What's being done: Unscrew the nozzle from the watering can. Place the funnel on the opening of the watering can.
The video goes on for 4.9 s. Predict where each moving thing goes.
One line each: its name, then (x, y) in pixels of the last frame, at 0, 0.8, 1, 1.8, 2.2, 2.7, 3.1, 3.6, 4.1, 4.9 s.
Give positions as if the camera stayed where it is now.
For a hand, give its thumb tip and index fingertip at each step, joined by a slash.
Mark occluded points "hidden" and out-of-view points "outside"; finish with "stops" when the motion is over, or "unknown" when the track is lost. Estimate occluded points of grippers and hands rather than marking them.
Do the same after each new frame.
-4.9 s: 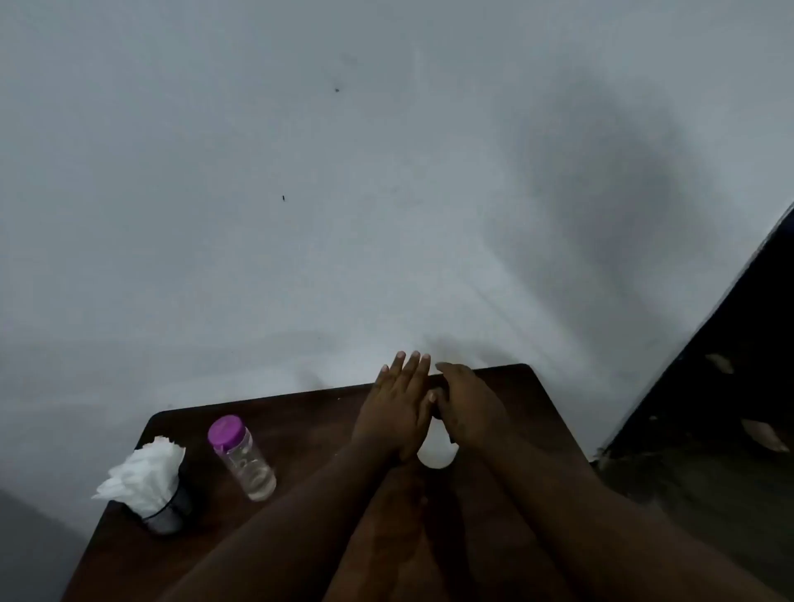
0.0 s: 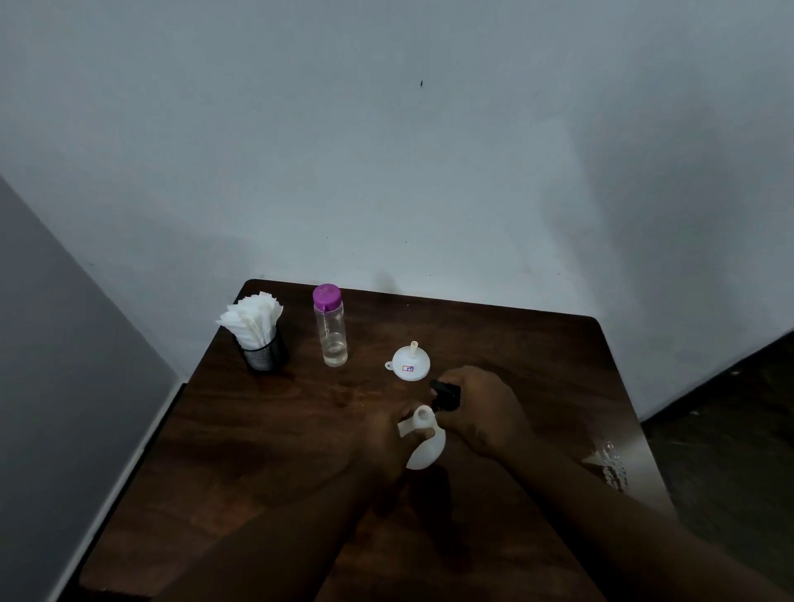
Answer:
black spray nozzle with tube: (447, 396) (560, 394) (591, 408) (520, 496) (514, 498) (515, 497) hidden hidden hidden (516, 492)
white plastic funnel: (411, 362) (411, 362) (411, 362) (411, 362) (411, 362) (411, 362) (411, 362) (410, 359) (414, 360) (433, 360)
left hand: (437, 434)/(428, 411) (432, 428)/(426, 413) (433, 427)/(426, 413) (431, 428)/(424, 410) (431, 431)/(423, 410) (442, 442)/(424, 408) (400, 372)/(403, 363) (396, 370)/(399, 354) (387, 366)/(390, 356) (406, 352)/(408, 346)
right hand: (436, 414)/(438, 400) (536, 420)/(536, 382) (562, 428)/(564, 391) (521, 476)/(530, 462) (517, 478)/(525, 471) (521, 468)/(536, 466) (454, 380)/(454, 371) (412, 348)/(413, 341) (423, 339)/(426, 329) (463, 341)/(451, 352)

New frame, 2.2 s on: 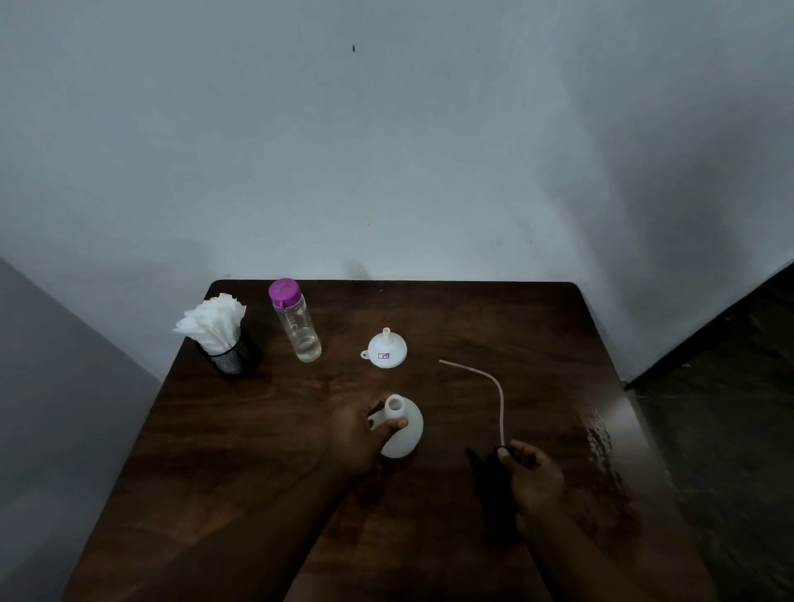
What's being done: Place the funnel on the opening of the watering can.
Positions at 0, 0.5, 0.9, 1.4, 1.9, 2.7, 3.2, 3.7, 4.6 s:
white plastic funnel: (387, 349) (387, 349) (387, 349) (383, 347) (385, 347) (395, 348) (398, 368) (396, 387) (392, 389)
left hand: (403, 419)/(396, 398) (413, 430)/(396, 396) (368, 362)/(371, 352) (370, 359)/(372, 342) (356, 357)/(360, 345) (365, 343)/(367, 336) (365, 359)/(368, 357) (366, 380)/(370, 378) (330, 361)/(333, 358)
right hand: (498, 455)/(507, 447) (502, 445)/(517, 441) (425, 364)/(425, 355) (385, 335)/(386, 328) (392, 325)/(393, 314) (424, 324)/(414, 337) (431, 350)/(420, 356) (425, 374)/(415, 380) (427, 316)/(423, 334)

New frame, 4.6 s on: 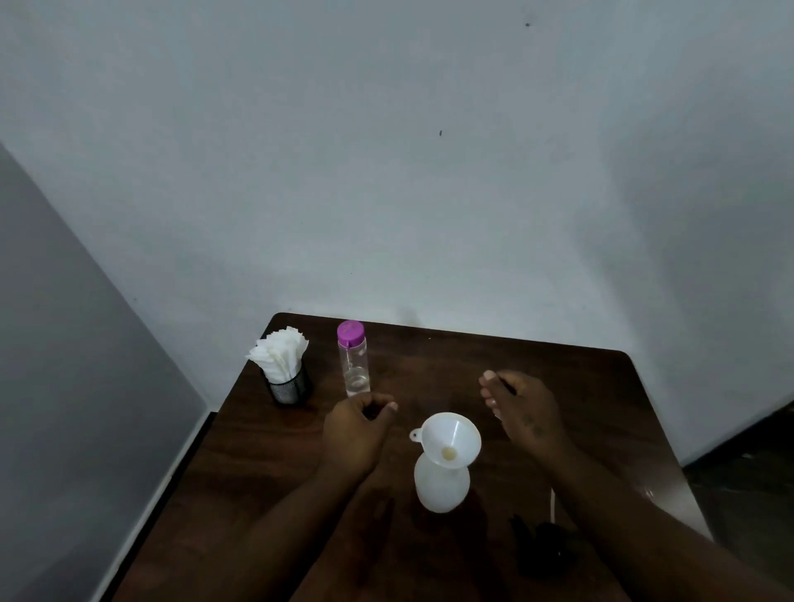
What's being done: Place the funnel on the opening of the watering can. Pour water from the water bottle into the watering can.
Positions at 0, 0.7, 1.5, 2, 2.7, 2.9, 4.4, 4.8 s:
clear water bottle: (355, 366) (358, 369) (385, 365) (444, 362) (485, 375) (490, 377) (483, 385) (484, 385)
purple bottle cap: (351, 333) (351, 332) (378, 321) (442, 320) (495, 323) (499, 324) (494, 327) (495, 329)
left hand: (392, 403)/(394, 401) (360, 344)/(337, 321) (386, 332)/(372, 303) (453, 336)/(445, 305) (493, 335)/(496, 311) (492, 338)/(486, 320) (518, 334)/(481, 305) (525, 348)/(475, 294)
right hand: (487, 372)/(481, 388) (362, 350)/(364, 340) (368, 340)/(380, 322) (434, 339)/(443, 325) (474, 348)/(489, 330) (482, 349)/(491, 332) (475, 354)/(489, 342) (478, 355)/(489, 342)

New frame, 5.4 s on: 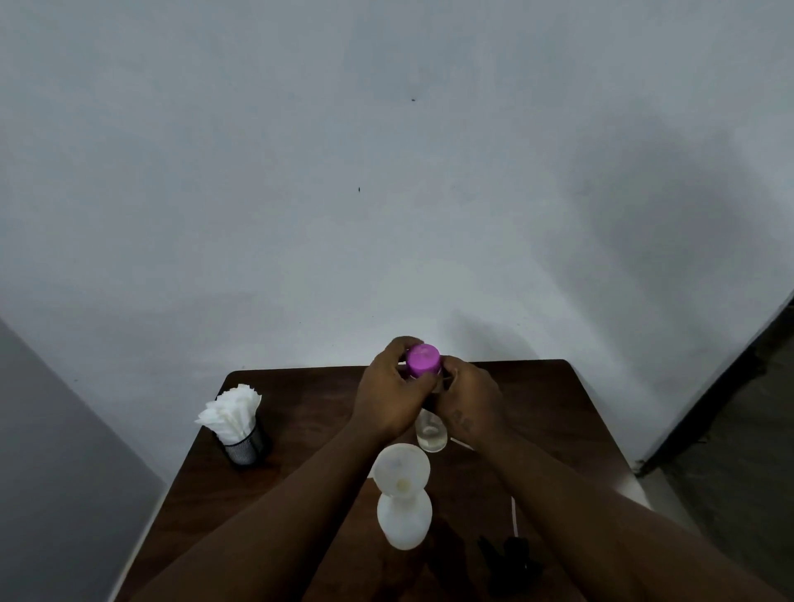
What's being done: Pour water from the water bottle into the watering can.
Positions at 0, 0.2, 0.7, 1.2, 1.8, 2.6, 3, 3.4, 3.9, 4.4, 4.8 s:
clear water bottle: (429, 413) (430, 415) (438, 412) (441, 414) (442, 418) (446, 421) (444, 413) (441, 412) (442, 420) (444, 432) (446, 438)
purple bottle cap: (423, 359) (424, 360) (434, 360) (437, 362) (438, 364) (442, 369) (432, 360) (390, 372) (320, 462) (309, 528) (316, 542)
left hand: (436, 372)/(424, 345) (453, 374)/(409, 340) (447, 381)/(423, 335) (443, 377)/(434, 339) (454, 381)/(425, 351) (444, 391)/(447, 358) (442, 379)/(428, 355) (397, 399)/(388, 364) (327, 491)/(315, 459) (320, 555)/(312, 518) (325, 560)/(317, 515)
right hand: (415, 389)/(425, 372) (420, 383)/(431, 382) (418, 388)/(433, 374) (420, 390)/(436, 378) (421, 395)/(439, 378) (428, 405)/(445, 392) (422, 398)/(437, 380) (419, 408)/(438, 383) (422, 417)/(437, 394) (423, 430)/(438, 408) (427, 436)/(444, 415)

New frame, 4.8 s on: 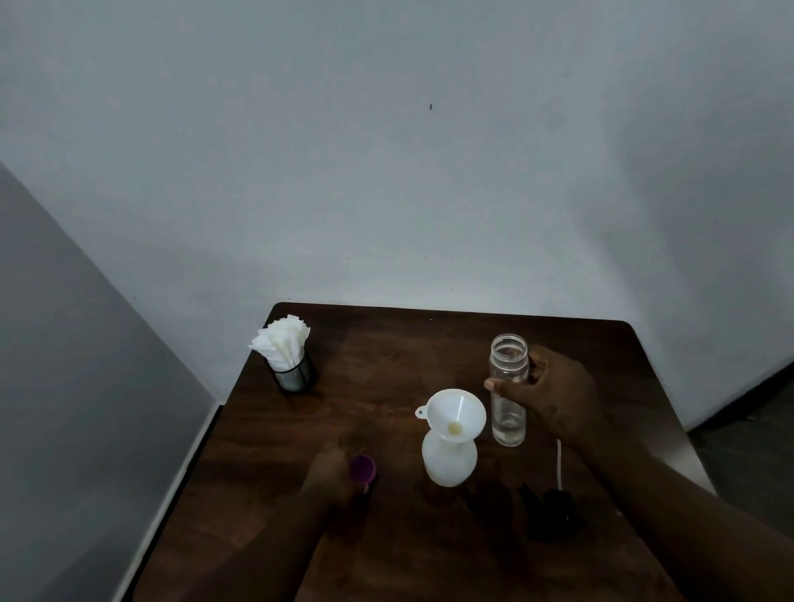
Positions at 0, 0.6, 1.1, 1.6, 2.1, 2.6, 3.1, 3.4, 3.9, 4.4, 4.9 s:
clear water bottle: (509, 390) (519, 404) (530, 417) (549, 413) (554, 403) (553, 399) (556, 395) (557, 394) stops
left hand: (370, 486)/(362, 445) (388, 426)/(387, 423) (421, 412)/(419, 416) (422, 419)/(423, 418) (424, 415)/(423, 418) stops
right hand: (489, 386)/(506, 367) (496, 406)/(507, 373) (507, 431)/(513, 408) (507, 425)/(503, 395) (508, 419)/(504, 391) (509, 420)/(505, 386) (511, 419)/(507, 384) (513, 419)/(509, 383) stops

